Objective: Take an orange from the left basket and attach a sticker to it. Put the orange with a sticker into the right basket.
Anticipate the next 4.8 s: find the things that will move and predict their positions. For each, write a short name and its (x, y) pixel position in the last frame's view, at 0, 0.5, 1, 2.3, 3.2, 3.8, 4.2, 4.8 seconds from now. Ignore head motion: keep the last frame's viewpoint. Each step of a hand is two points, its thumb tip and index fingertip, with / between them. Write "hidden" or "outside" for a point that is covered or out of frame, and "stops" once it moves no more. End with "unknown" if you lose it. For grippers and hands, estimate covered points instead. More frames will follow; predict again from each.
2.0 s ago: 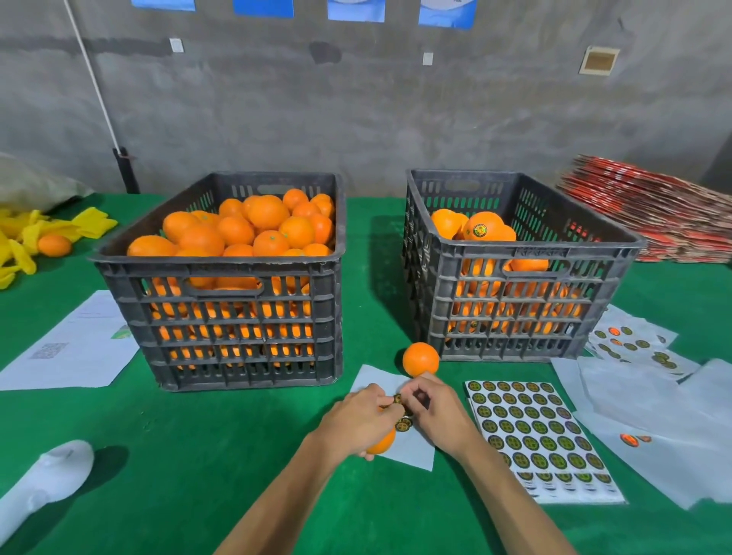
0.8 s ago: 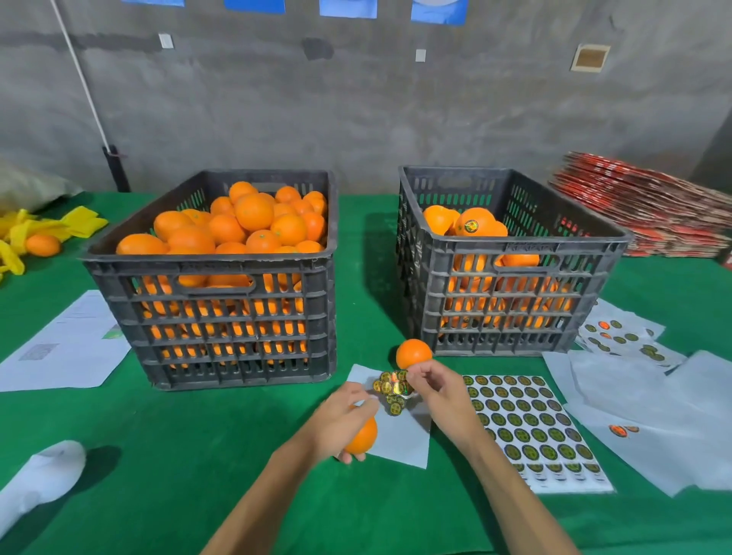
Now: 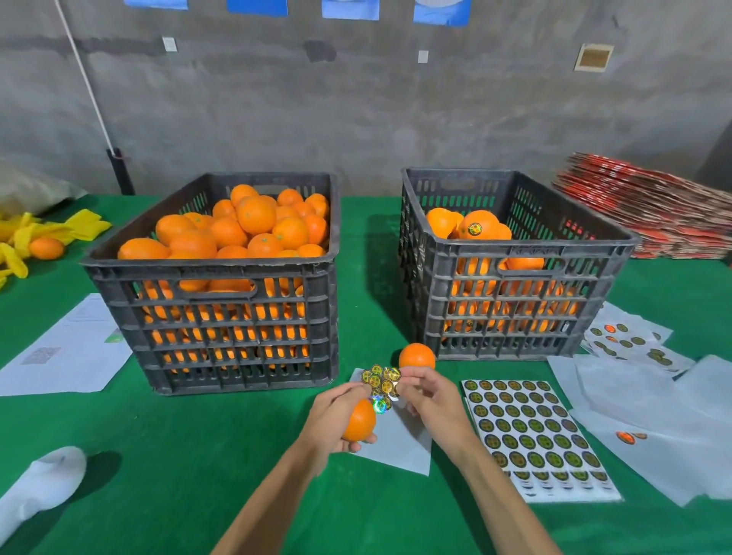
orange: (358, 419) (357, 412) (361, 411) (362, 391) (360, 403) (361, 405) hidden hidden
clump of shiny round stickers: (381, 386) (387, 389) (392, 396) (392, 392) (387, 395) (385, 395) (387, 403) (391, 406)
left hand: (372, 389)/(372, 388) (371, 377)/(373, 382) (377, 382)/(383, 386) (383, 376)/(390, 386) (372, 380)/(379, 391) (375, 374)/(383, 393) (377, 394)/(375, 417) (380, 401)/(370, 402)
right hand: (399, 388)/(398, 375) (396, 384)/(399, 372) (395, 378)/(392, 379) (397, 376)/(393, 376) (395, 380)/(391, 382) (396, 383)/(391, 383) (397, 394)/(388, 397) (409, 382)/(414, 378)

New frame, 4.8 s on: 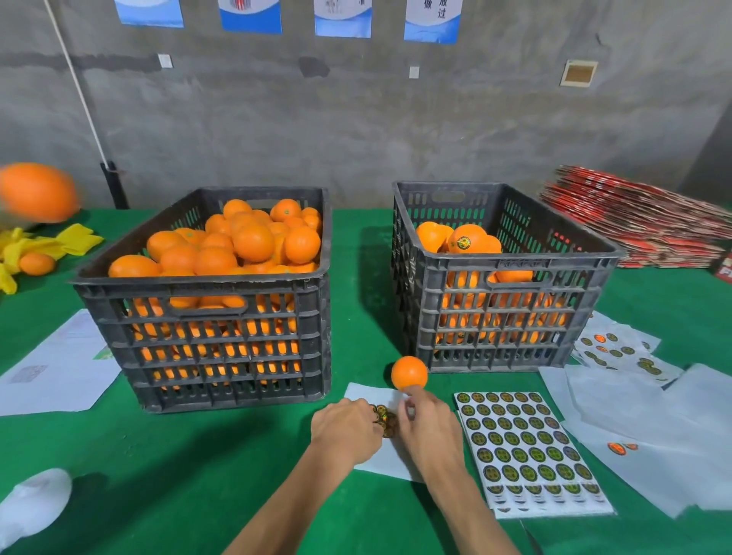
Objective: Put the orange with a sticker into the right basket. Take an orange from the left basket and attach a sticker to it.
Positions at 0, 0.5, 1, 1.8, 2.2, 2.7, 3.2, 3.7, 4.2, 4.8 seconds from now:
orange: hidden hidden hidden (539, 423) (542, 431) (553, 443) (517, 416) (353, 389) (316, 415) hidden
white sticker backing sheet: (382, 433) (391, 434) (413, 422) (628, 413) (614, 408) (600, 412) stops
clump of shiny round stickers: (384, 420) (386, 420) (401, 407) (613, 407) (614, 407) (597, 407) stops
white sheet with a few round stickers: hidden hidden hidden hidden hidden (610, 461) (558, 428) (397, 413) (360, 441) (364, 441)
left hand: (372, 415)/(363, 416) (379, 425)/(371, 411) (383, 406)/(371, 417) (548, 421)/(530, 436) (551, 428)/(535, 443) (564, 440)/(549, 452) (530, 408)/(514, 426) (362, 380)/(350, 397) (317, 413)/(325, 427) (340, 432)/(345, 407)
right hand: (402, 396)/(406, 392) (416, 402)/(434, 429) (433, 415)/(428, 433) (674, 439)/(668, 456) (667, 424)/(645, 448) (619, 476)/(625, 468) (574, 435)/(572, 440) (380, 422)/(384, 422) (357, 422)/(364, 424) (347, 433)/(353, 422)

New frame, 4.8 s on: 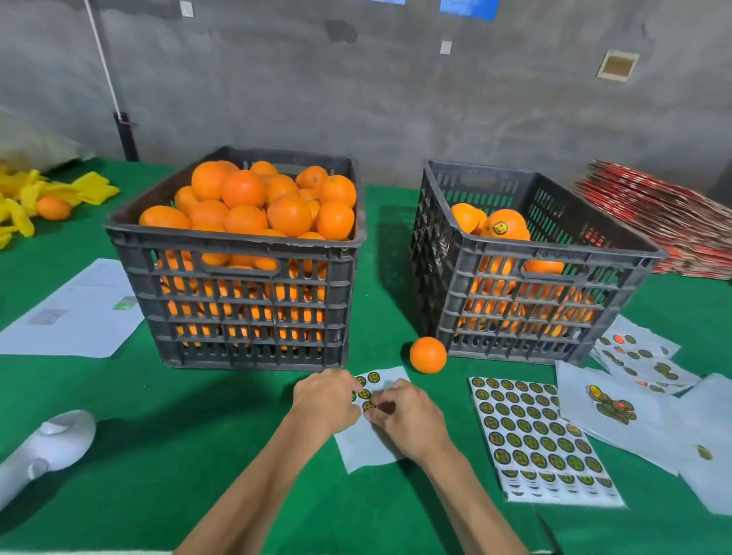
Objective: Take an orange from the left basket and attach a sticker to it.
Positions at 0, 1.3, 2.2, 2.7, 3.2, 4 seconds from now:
orange: hidden hidden (430, 272) (543, 216) (534, 230) hidden
orange: (428, 355) (428, 355) (428, 355) (428, 355) (431, 352) (336, 379)
left hand: (358, 403)/(362, 380) (354, 391)/(348, 390) (390, 256)/(404, 257) (385, 375)/(378, 353) (451, 372)/(431, 330) (342, 374)/(336, 364)
right hand: (365, 405)/(370, 396) (383, 380)/(381, 389) (426, 293)/(453, 259) (537, 220)/(557, 232) (519, 254)/(524, 236) (354, 410)/(361, 387)

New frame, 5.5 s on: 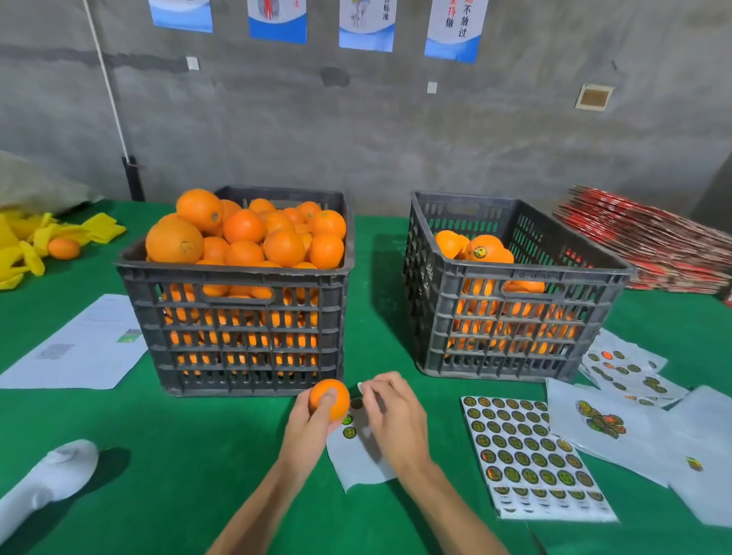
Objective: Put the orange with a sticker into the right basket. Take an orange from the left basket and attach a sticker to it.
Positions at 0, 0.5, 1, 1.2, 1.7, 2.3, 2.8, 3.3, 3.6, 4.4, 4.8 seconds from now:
orange: (329, 399) (388, 290) (471, 250) (465, 248) (459, 254) stops
orange: (284, 247) (284, 247) (283, 233) (288, 243) (358, 251) (337, 398) (326, 399) (328, 401) (340, 393) (492, 229) (489, 239)
left hand: (334, 394)/(330, 390) (395, 273)/(396, 289) (313, 262)/(302, 235) (294, 262)/(296, 227) (378, 265)/(356, 225) (348, 397)/(326, 377) (328, 394)/(316, 386) (332, 397)/(319, 389) (342, 388)/(342, 382) (403, 232)/(390, 216) (349, 253)/(324, 237)
right hand: (367, 389)/(364, 391) (383, 315)/(408, 275) (467, 244)/(466, 248) (477, 243)/(471, 254) (390, 296)/(388, 278) (334, 440)/(354, 428) (342, 431)/(350, 419) (347, 432)/(348, 434) (355, 391)/(351, 392) (487, 239)/(503, 222) (491, 253)/(487, 248)

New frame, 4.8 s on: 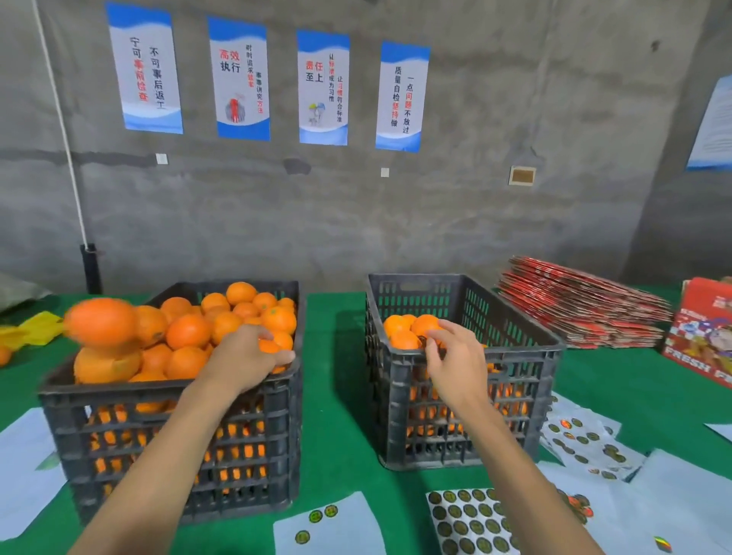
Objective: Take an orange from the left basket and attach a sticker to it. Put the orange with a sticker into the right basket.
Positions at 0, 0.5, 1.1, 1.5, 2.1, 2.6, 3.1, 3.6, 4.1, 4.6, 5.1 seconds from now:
orange: (274, 347) (272, 440) (268, 533) (272, 536) (342, 417) (477, 319) hidden hidden hidden hidden hidden
orange: hidden (227, 350) (227, 350) (227, 350) (227, 350) (230, 340) (251, 331) (300, 490) (282, 517) stops
white sheet with a few round stickers: (329, 531) (329, 531) (329, 531) (329, 531) (329, 531) (329, 531) (329, 531) (329, 531) (329, 531) (329, 531) outside
left hand: (294, 352)/(271, 335) (293, 428)/(272, 396) (257, 506)/(265, 509) (262, 508)/(271, 508) (326, 383)/(340, 392) (268, 339)/(251, 308) (277, 341)/(250, 301) (325, 493)/(301, 450) (285, 501)/(281, 498) stops
right hand: (432, 340)/(430, 334) (313, 479)/(314, 471) (295, 539)/(302, 527) (318, 505)/(311, 514) (334, 444)/(353, 400) (450, 333)/(461, 315) (365, 401)/(363, 383) (319, 522)/(332, 514) (310, 521)/(322, 516) (314, 516)/(320, 515) (307, 530)/(317, 515)

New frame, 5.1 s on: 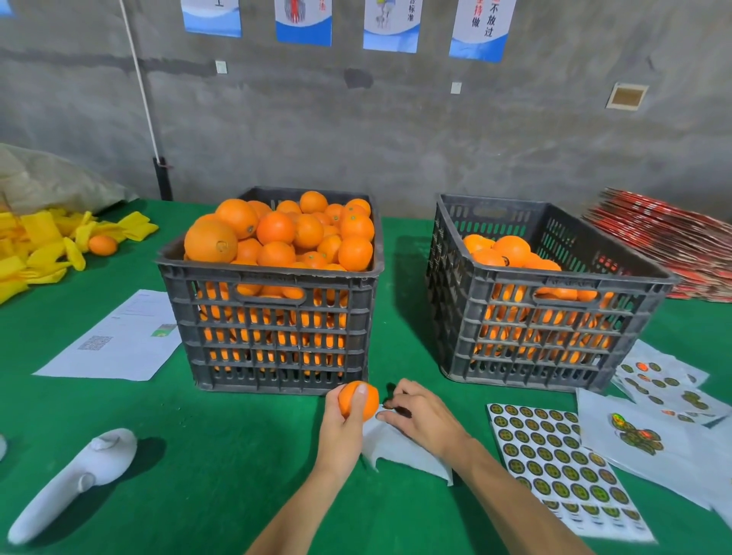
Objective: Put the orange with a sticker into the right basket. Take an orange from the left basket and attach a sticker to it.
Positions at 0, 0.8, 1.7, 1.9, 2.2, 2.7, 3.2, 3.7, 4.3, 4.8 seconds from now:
orange: (358, 400) (367, 384) (534, 239) (534, 246) (544, 244) (556, 261) stops
orange: (355, 253) (355, 253) (355, 253) (354, 250) (353, 250) (390, 267) (388, 396) (376, 396) (376, 396) (384, 385)
white sheet with a few round stickers: (401, 441) (420, 424) (420, 424) (420, 424) (420, 424) (420, 424) (420, 424) (420, 424) (406, 442) (410, 440)
left hand: (362, 388)/(355, 385) (373, 370)/(370, 368) (434, 230)/(432, 223) (376, 244)/(355, 223) (371, 252)/(350, 238) (409, 283)/(386, 240) (404, 404)/(380, 372) (387, 395)/(372, 382) (385, 396)/(373, 384) (397, 386)/(386, 373)
right hand: (378, 413)/(385, 404) (397, 374)/(394, 373) (523, 251)/(551, 224) (538, 250)/(548, 233) (563, 238)/(562, 236) (504, 262)/(487, 253) (400, 415)/(406, 410) (396, 407)/(407, 404) (397, 404)/(406, 416) (416, 376)/(410, 378)

